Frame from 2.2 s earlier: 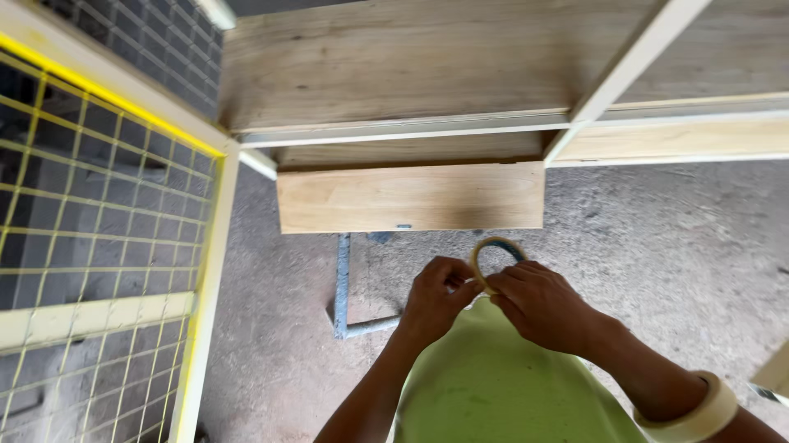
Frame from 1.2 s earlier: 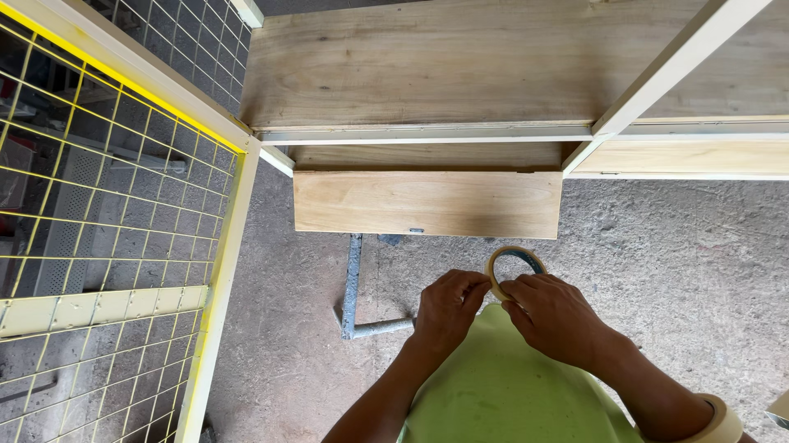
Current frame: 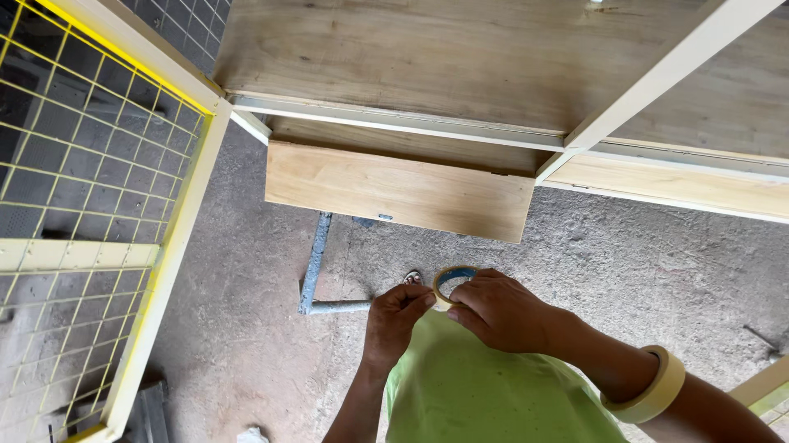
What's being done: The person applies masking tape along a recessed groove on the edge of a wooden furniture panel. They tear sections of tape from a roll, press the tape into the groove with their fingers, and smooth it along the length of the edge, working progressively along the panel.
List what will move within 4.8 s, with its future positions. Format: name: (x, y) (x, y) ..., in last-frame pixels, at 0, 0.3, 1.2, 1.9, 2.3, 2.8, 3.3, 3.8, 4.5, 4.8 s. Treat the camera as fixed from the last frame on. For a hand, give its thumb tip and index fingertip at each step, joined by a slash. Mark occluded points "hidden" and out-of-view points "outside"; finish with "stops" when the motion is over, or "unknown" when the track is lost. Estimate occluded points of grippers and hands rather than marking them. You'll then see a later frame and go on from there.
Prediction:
masking tape roll with blue core: (457, 287) (462, 306) (476, 303) (396, 180) (363, 151) (376, 151) (410, 166) (391, 157) (320, 125) (327, 137)
yellow and cream wire mesh door: (86, 228) (86, 228) (86, 228) (86, 228) (86, 228) (60, 216) (25, 159) (57, 115) (131, 121) (131, 121)
left hand: (432, 296)/(434, 293) (434, 313)/(433, 315) (448, 303)/(439, 306) (370, 199)/(378, 194) (346, 152)/(353, 153) (178, 232)/(210, 257) (136, 190)/(140, 218) (119, 148)/(118, 163) (307, 162)/(312, 167) (303, 137)/(314, 142)
right hand: (452, 315)/(466, 317) (471, 331)/(468, 311) (492, 325)/(465, 295) (400, 194)/(401, 174) (351, 151)/(353, 133) (375, 155)/(376, 141) (399, 164)/(402, 151) (385, 156)/(388, 144) (321, 135)/(321, 122) (326, 143)/(328, 130)

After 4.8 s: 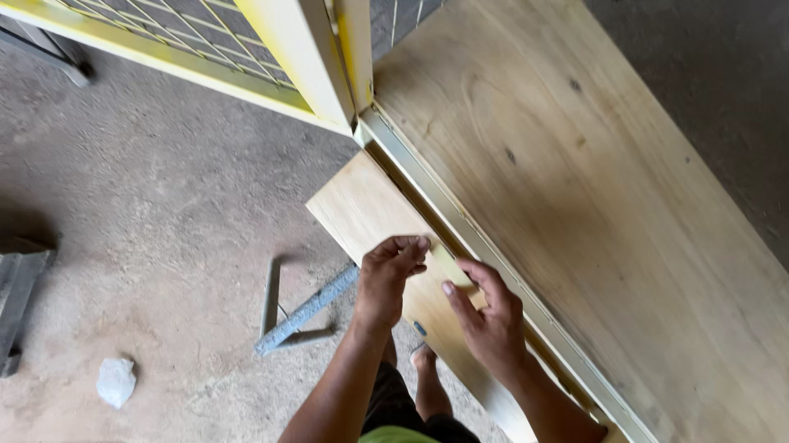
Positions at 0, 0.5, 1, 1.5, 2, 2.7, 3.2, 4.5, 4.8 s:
masking tape roll with blue core: (450, 267) (433, 245) (416, 224) hidden hidden hidden hidden (469, 217) (471, 215)
left hand: (422, 241)/(425, 241) (402, 291)/(400, 293) (381, 180)/(376, 188) (372, 124)/(368, 121) (375, 120)/(370, 117) (380, 118)/(374, 118) stops
right hand: (447, 286)/(458, 262) (397, 282)/(403, 267) (413, 246)/(415, 217) (420, 210)/(411, 166) (437, 208)/(417, 159) (429, 202)/(418, 153) (434, 199)/(421, 152) (439, 192)/(429, 164) (443, 191)/(431, 166)

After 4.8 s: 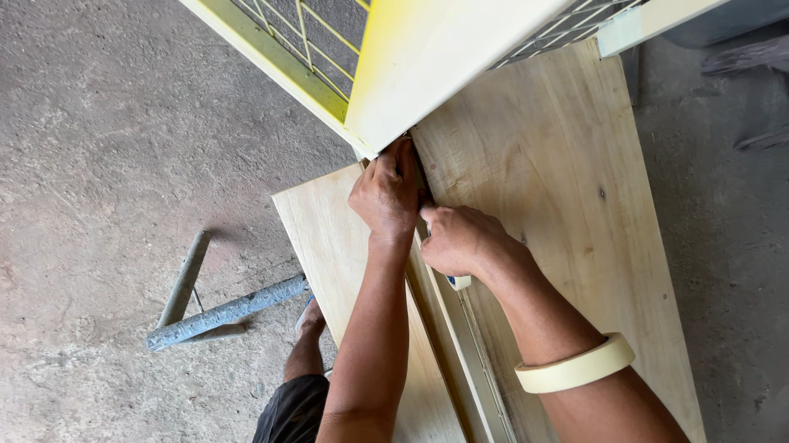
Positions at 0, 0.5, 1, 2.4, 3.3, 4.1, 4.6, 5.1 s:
masking tape roll with blue core: (457, 279) (456, 279) (458, 276) (441, 235) hidden hidden hidden hidden
left hand: (406, 142)/(397, 140) (402, 183)/(397, 168) (376, 186)/(406, 136) (390, 207)/(424, 185) (379, 188)/(408, 185) (378, 203)/(417, 197) (409, 232)/(435, 222) (408, 236)/(438, 224)
right hand: (439, 246)/(430, 210) (439, 243)/(422, 199) (443, 240)/(427, 186) (449, 243)/(439, 204) (433, 336)/(435, 268) (443, 316)/(446, 260) (450, 318)/(450, 257) (452, 323)/(451, 259)

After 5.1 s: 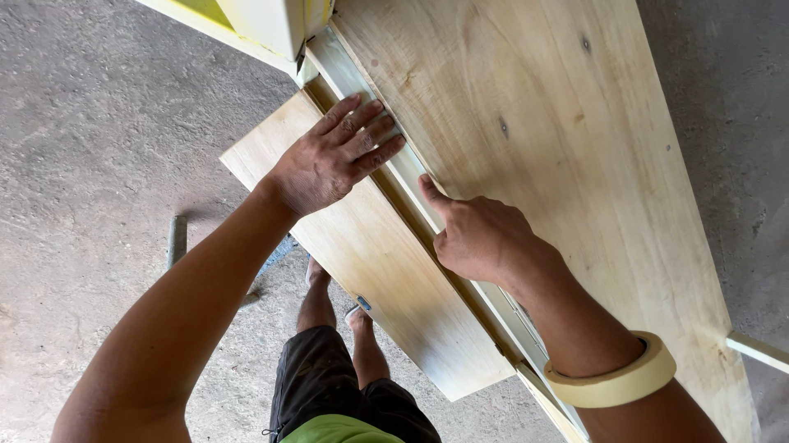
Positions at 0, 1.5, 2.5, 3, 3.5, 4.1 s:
masking tape roll with blue core: hidden (466, 244) (501, 284) hidden hidden hidden
left hand: (378, 160)/(406, 137) (389, 187)/(427, 161) (358, 161)/(397, 154) (357, 165)/(399, 154) (368, 169)/(407, 153) (405, 201)/(441, 179)
right hand: (447, 238)/(430, 172) (470, 251)/(461, 205) (462, 298)/(454, 234) (467, 294)/(459, 230) (477, 285)/(460, 226) (483, 282)/(467, 223)

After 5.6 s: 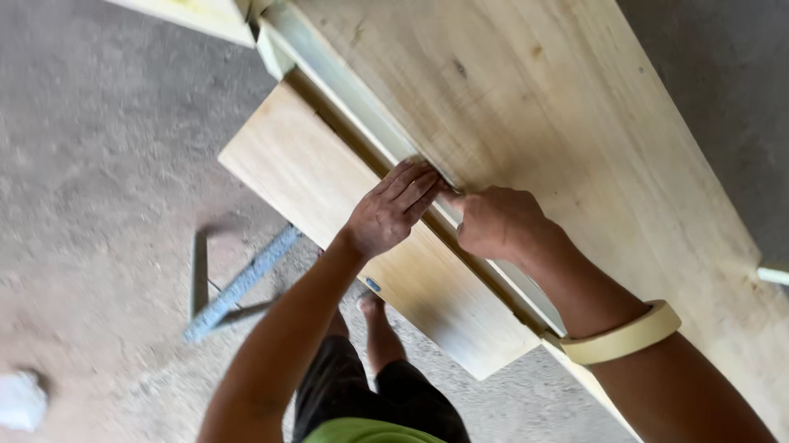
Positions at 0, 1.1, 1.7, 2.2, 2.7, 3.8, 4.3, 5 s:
masking tape roll with blue core: hidden (534, 282) (545, 283) (547, 291) (549, 300) (547, 300) (550, 290) (566, 324)
left hand: (427, 202)/(444, 179) (403, 180)/(436, 173) (406, 182)/(439, 174) (439, 213)/(465, 204) (443, 225)/(471, 213) (470, 251)/(497, 239) (474, 261)/(503, 244) (453, 248)/(487, 236)
right hand: (473, 229)/(450, 192) (485, 295)/(470, 230) (487, 275)/(477, 225) (491, 269)/(474, 221) (516, 322)/(502, 266) (505, 322)/(498, 252) (513, 304)/(507, 263) (548, 344)/(526, 292)

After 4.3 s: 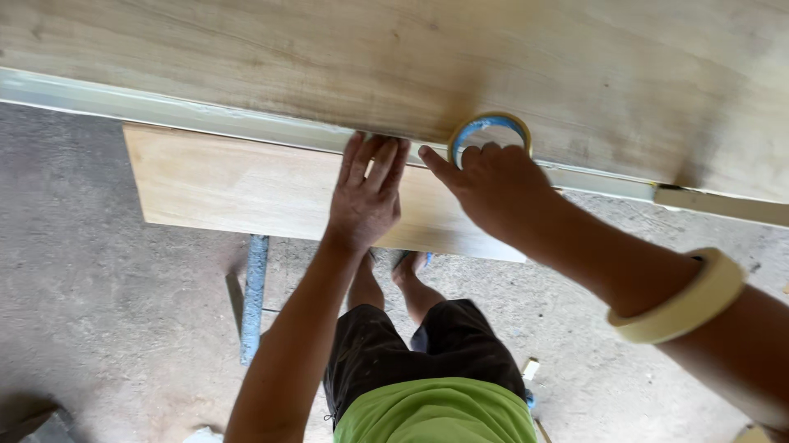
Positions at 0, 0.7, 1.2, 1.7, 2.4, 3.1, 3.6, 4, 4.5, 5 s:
masking tape roll with blue core: (491, 144) (539, 167) (562, 182) (555, 186) (566, 179) (573, 179) (566, 182) (609, 191) (614, 198) (608, 200)
left hand: (399, 167)/(410, 130) (375, 167)/(393, 133) (375, 164)/(395, 131) (405, 165)/(430, 135) (413, 184)/(440, 149) (413, 185)/(439, 150) (461, 191)/(488, 158) (458, 190)/(488, 159) (453, 189)/(485, 160) (492, 203)/(517, 172)
right hand: (463, 184)/(428, 147) (532, 199)/(472, 162) (518, 197)/(467, 148) (507, 207)/(463, 147) (538, 232)/(503, 167) (534, 231)/(501, 161) (529, 223)/(501, 161) (585, 236)/(544, 187) (575, 234)/(540, 173) (557, 232)/(543, 182)

